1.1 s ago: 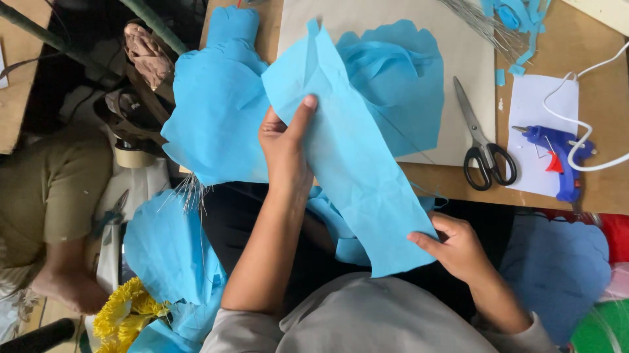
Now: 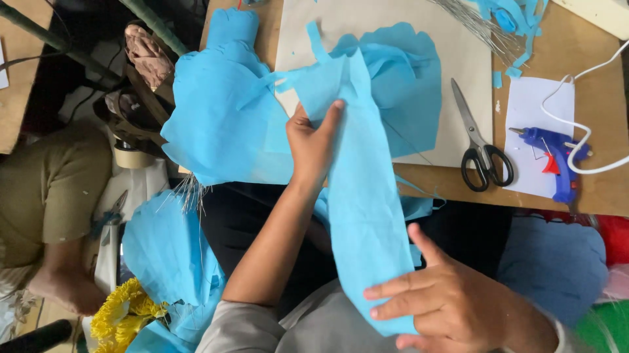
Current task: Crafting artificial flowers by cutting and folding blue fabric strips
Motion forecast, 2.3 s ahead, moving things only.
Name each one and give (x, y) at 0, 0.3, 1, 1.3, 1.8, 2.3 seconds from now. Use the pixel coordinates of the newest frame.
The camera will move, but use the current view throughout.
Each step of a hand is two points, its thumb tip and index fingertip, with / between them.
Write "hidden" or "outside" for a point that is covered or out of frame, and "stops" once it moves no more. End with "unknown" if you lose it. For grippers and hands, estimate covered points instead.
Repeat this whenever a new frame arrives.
long light-blue fabric sheet: (362, 191) (379, 180) (389, 174) (381, 163) (373, 158) (394, 188)
left hand: (338, 108)/(335, 103) (363, 136)/(365, 147) (402, 191)/(386, 183) (364, 151)/(363, 175) (354, 149)/(346, 180) (393, 182)/(376, 202)
right hand: (400, 335)/(431, 333) (422, 235)/(396, 218) (395, 165)/(394, 142) (400, 170)/(425, 134) (392, 180)/(414, 166) (419, 155)/(435, 172)

